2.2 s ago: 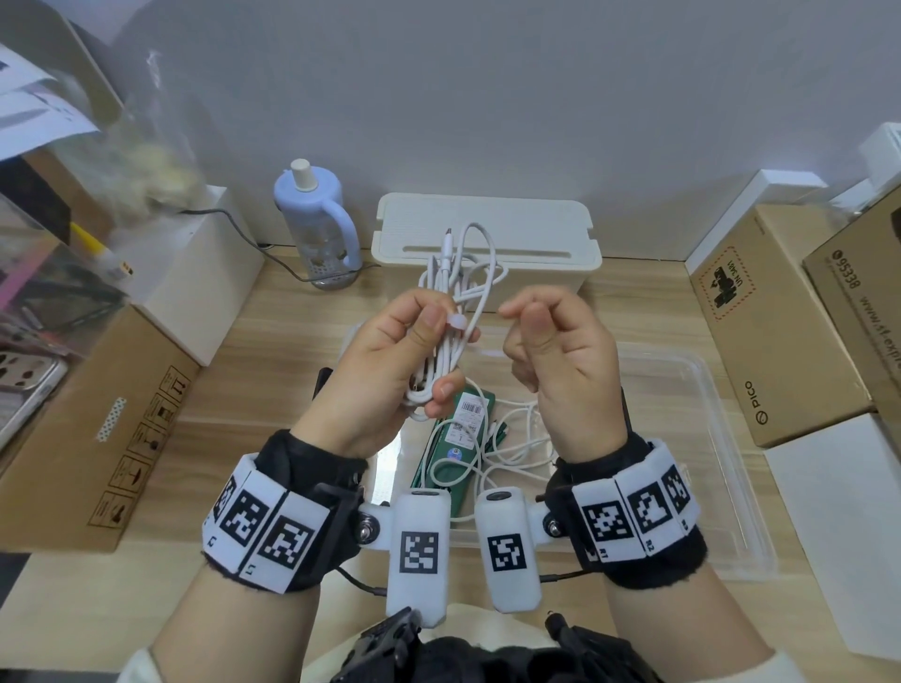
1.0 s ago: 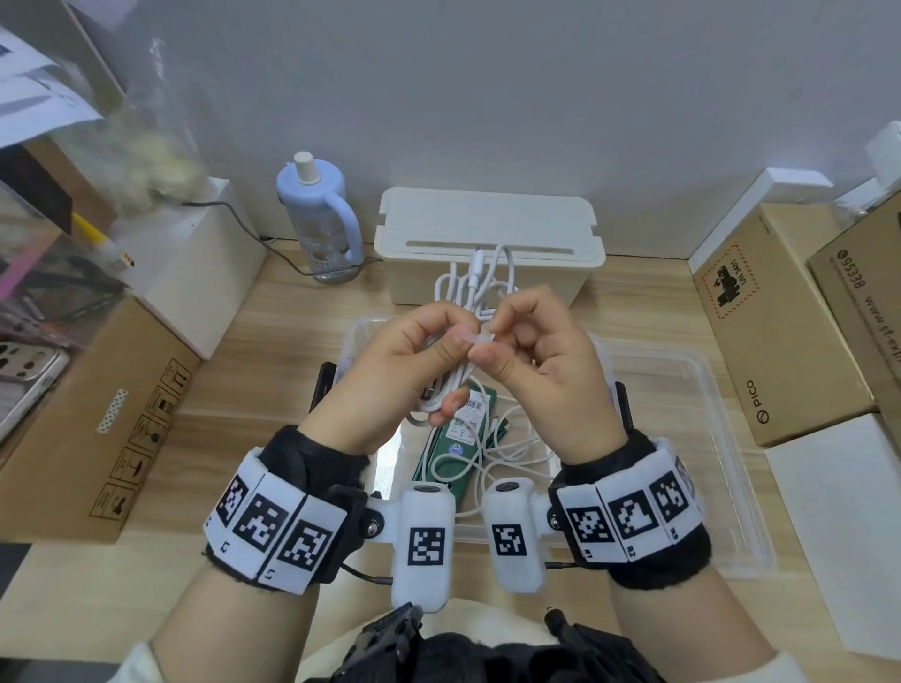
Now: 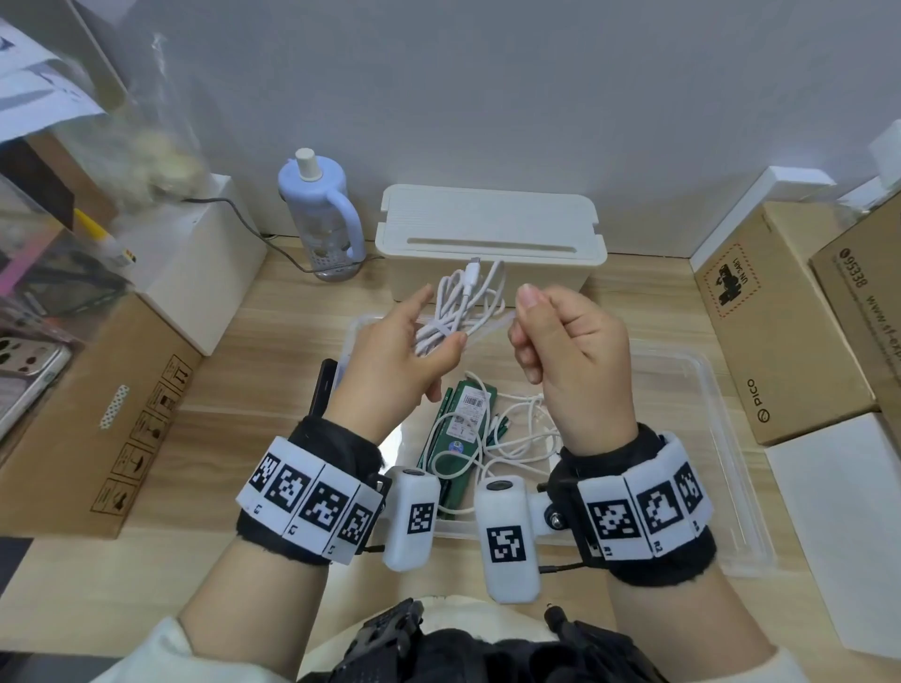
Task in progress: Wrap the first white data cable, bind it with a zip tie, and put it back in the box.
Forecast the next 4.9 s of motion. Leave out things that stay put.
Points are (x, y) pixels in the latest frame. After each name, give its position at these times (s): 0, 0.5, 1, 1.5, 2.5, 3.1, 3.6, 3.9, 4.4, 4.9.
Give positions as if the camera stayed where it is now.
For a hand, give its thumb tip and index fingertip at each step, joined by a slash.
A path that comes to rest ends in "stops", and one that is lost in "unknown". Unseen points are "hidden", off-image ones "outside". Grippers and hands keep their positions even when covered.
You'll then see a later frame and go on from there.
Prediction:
white data cable: (450, 313) (448, 301) (458, 302) (476, 312) (455, 347) (439, 328) (486, 299) (476, 296) (490, 297) (493, 294)
translucent white zip tie: (496, 320) (484, 317) (497, 328) (489, 269) (509, 340) (486, 335) (479, 325) (465, 318) (482, 318) (482, 317)
left hand: (465, 333)/(446, 274) (445, 311)/(468, 303) (457, 318)/(465, 297) (492, 330)/(500, 322) (496, 376)/(506, 339) (470, 316)/(486, 321) (488, 331)/(488, 296) (491, 328)/(462, 301) (495, 339)/(466, 312) (497, 340)/(470, 320)
right hand: (523, 293)/(516, 341) (514, 288)/(520, 332) (472, 330)/(537, 338) (497, 301)/(479, 310) (590, 279)/(561, 303) (504, 311)/(502, 338) (494, 322)/(509, 319) (499, 305)/(472, 308) (500, 311)/(510, 316) (503, 309)/(522, 326)

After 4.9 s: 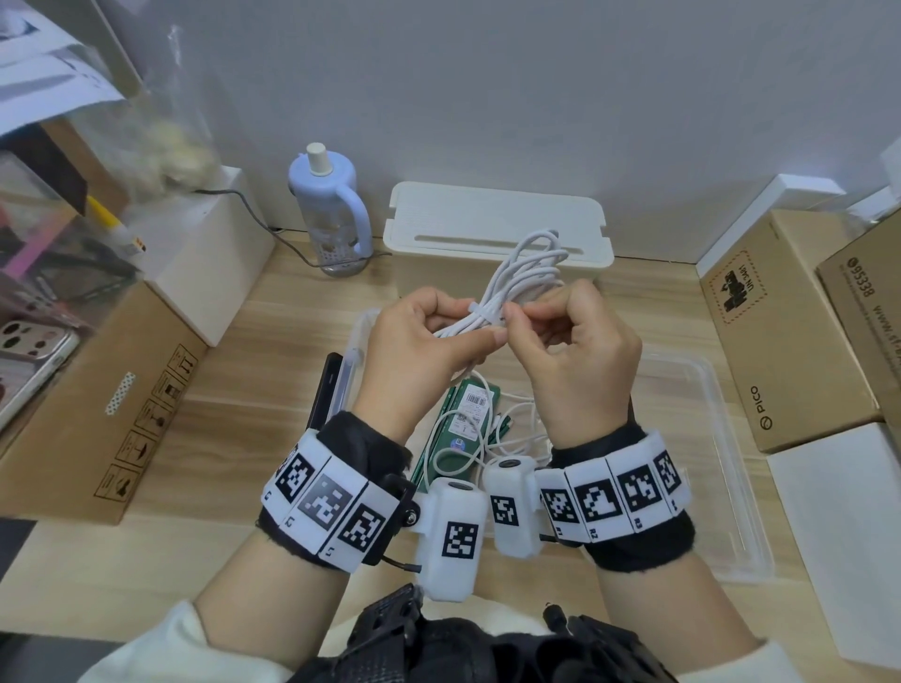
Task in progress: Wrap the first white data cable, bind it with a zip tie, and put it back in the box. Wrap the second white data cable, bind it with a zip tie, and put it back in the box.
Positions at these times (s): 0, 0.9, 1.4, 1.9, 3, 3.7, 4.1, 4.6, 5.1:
white data cable: (501, 292) (493, 300) (498, 311) (505, 306) (377, 403) hidden hidden (402, 442) (402, 442)
white data cable: (500, 430) (500, 430) (500, 430) (500, 430) (500, 430) (500, 430) (519, 382) hidden hidden
left hand: (504, 337)/(478, 316) (494, 342)/(473, 309) (501, 347)/(483, 315) (468, 309)/(462, 313) (353, 398)/(374, 336) (497, 396)/(496, 390) (490, 354)/(510, 345) (443, 310)/(447, 332) (449, 316)/(432, 362)
right hand: (511, 306)/(530, 324) (509, 310)/(494, 311) (510, 328)/(506, 321) (480, 306)/(463, 309) (402, 405)/(405, 410) (516, 390)/(508, 380) (535, 365)/(525, 352) (575, 275)/(552, 303) (652, 268)/(619, 292)

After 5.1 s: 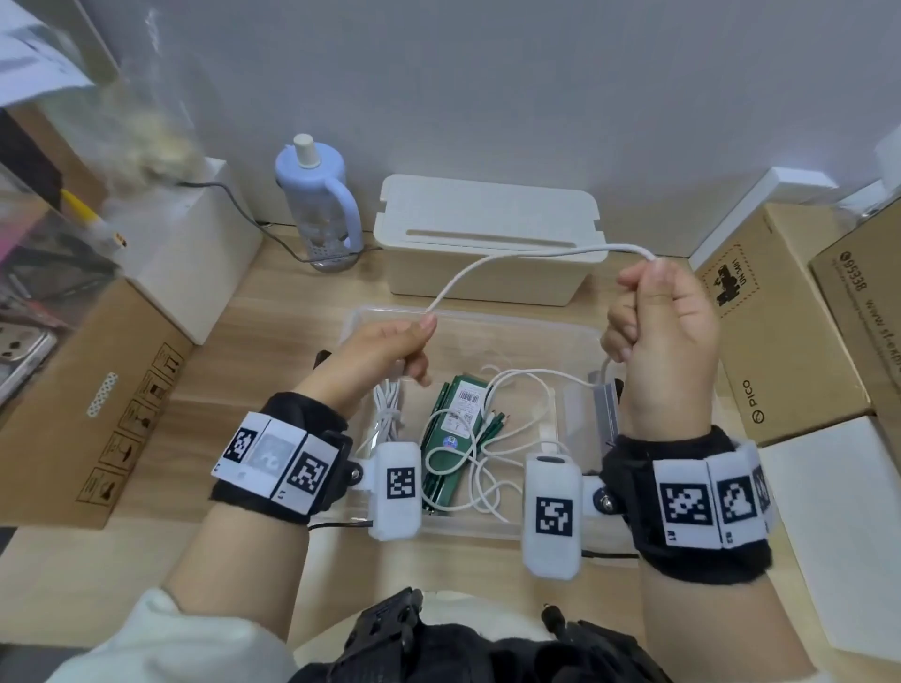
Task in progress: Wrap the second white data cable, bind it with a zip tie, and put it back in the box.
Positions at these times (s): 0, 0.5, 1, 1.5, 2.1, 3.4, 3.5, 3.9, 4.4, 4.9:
white data cable: (514, 373) (458, 364) (480, 361) (473, 349) (458, 321) (426, 357) (453, 349) (450, 344) (441, 302) (390, 296)
left hand: (441, 313)/(424, 360) (447, 295)/(455, 311) (495, 347)/(516, 365) (475, 326)/(501, 354) (453, 295)/(478, 328) (437, 291)/(443, 328) (478, 312)/(498, 355) (479, 349)/(475, 388) (452, 291)/(457, 335) (410, 269)/(430, 288)
right hand: (648, 263)/(615, 288) (445, 399)/(455, 433) (475, 342)/(476, 350) (467, 339)/(505, 332) (491, 328)/(473, 313) (469, 355)/(479, 357) (456, 344)/(456, 334) (500, 311)/(516, 276) (459, 336)/(461, 376) (443, 375)/(448, 418)

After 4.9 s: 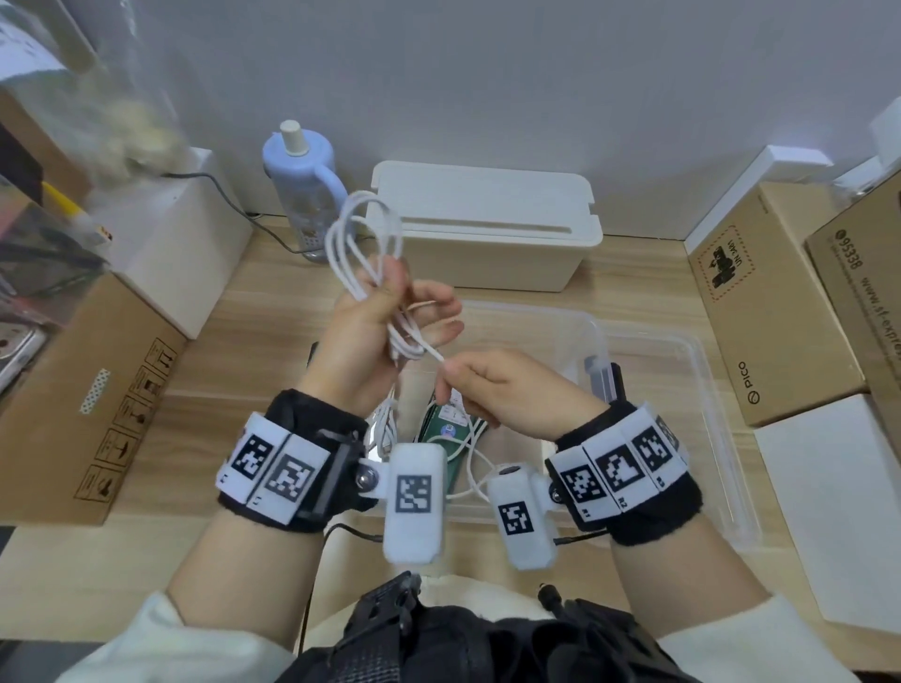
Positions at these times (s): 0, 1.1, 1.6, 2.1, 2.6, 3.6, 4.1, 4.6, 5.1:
white data cable: (380, 282) (437, 312) (412, 309) (363, 296) (435, 341) (432, 308) (381, 289) (454, 346) (439, 330)
left hand: (402, 256)/(423, 275) (444, 314)/(452, 347) (441, 292)/(443, 331) (376, 261)/(391, 284) (455, 337)/(442, 361) (460, 306)/(452, 354) (398, 260)/(417, 292) (506, 401)/(478, 390) (463, 334)/(463, 369)
right hand: (439, 363)/(445, 406) (507, 278)/(492, 296) (428, 336)/(425, 369) (424, 398)/(447, 429) (491, 361)/(488, 330) (430, 350)/(454, 391) (431, 405)/(442, 437) (476, 352)/(480, 341) (508, 292)/(501, 315)

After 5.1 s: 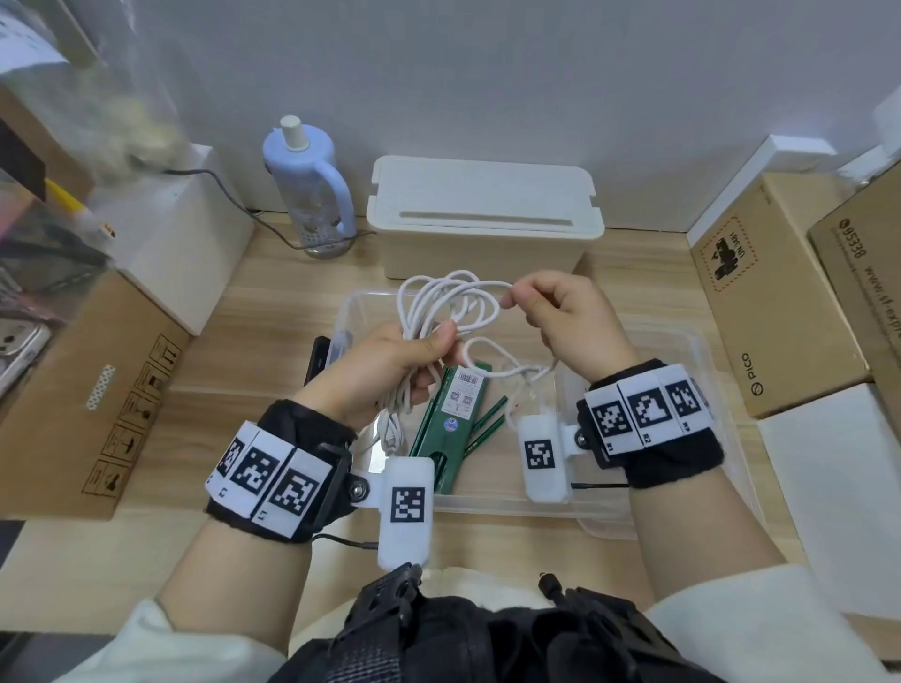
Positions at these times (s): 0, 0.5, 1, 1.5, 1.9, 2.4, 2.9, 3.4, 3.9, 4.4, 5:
white data cable: (441, 321) (427, 289) (381, 282) (303, 281) (257, 278) (349, 290) (387, 310) (444, 327) (408, 296) (325, 285) (444, 321)
left hand: (465, 324)/(465, 360) (451, 289)/(487, 301) (407, 269)/(436, 287) (312, 244)/(327, 272) (264, 245)/(279, 270) (358, 259)/(378, 282) (417, 291)/(408, 321) (466, 332)/(456, 371) (444, 286)/(442, 322) (338, 252)/(357, 275) (481, 353)/(485, 352)
right hand: (509, 284)/(503, 306) (454, 296)/(465, 322) (424, 374)/(426, 359) (482, 412)/(491, 383) (507, 370)/(525, 356) (407, 384)/(398, 329) (457, 359)/(465, 349) (500, 275)/(498, 298) (442, 319)/(454, 363) (426, 370)/(388, 348) (457, 323)/(486, 276)

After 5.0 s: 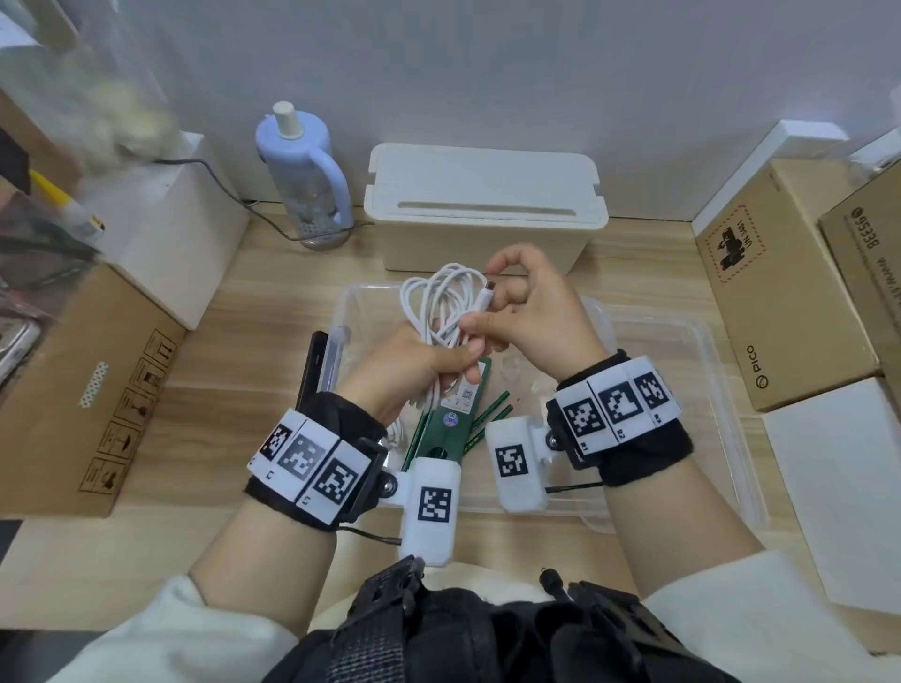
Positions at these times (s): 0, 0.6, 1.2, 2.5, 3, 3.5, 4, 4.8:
white data cable: (443, 317) (512, 283) (422, 278) (425, 295) (442, 282) (415, 271) (384, 253) (442, 272)
translucent white zip tie: hidden hidden hidden (488, 297) (490, 290) (450, 289) (428, 301) (516, 308)
left hand: (482, 349)/(487, 348) (534, 323)/(522, 335) (438, 288)/(441, 299) (459, 309)/(443, 321) (468, 312)/(450, 330) (439, 297)/(438, 313) (424, 269)/(423, 298) (474, 316)/(465, 317)
right hand: (458, 318)/(487, 270) (469, 261)/(487, 271) (508, 384)/(509, 386) (480, 319)/(508, 305) (500, 335)/(510, 300) (433, 368)/(437, 393) (435, 354)/(417, 358) (492, 312)/(496, 320)

